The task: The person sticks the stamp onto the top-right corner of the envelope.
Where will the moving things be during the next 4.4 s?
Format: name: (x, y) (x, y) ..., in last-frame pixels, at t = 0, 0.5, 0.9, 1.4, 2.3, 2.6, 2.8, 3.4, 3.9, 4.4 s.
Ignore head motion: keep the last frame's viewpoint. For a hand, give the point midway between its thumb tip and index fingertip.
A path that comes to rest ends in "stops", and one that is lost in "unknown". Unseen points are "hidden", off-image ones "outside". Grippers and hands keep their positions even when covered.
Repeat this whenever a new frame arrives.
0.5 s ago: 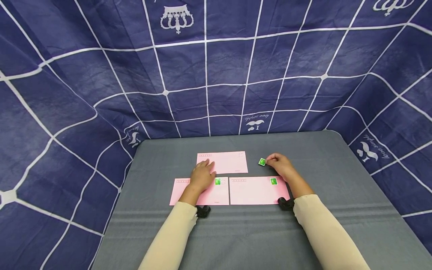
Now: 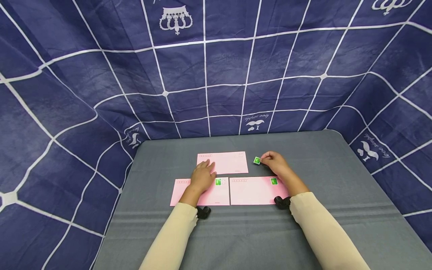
green postage stamp: (257, 160) (252, 159) (249, 158) (244, 158) (240, 157) (238, 157) stops
right hand: (260, 161) (255, 159) (251, 158) (246, 158) (241, 157) stops

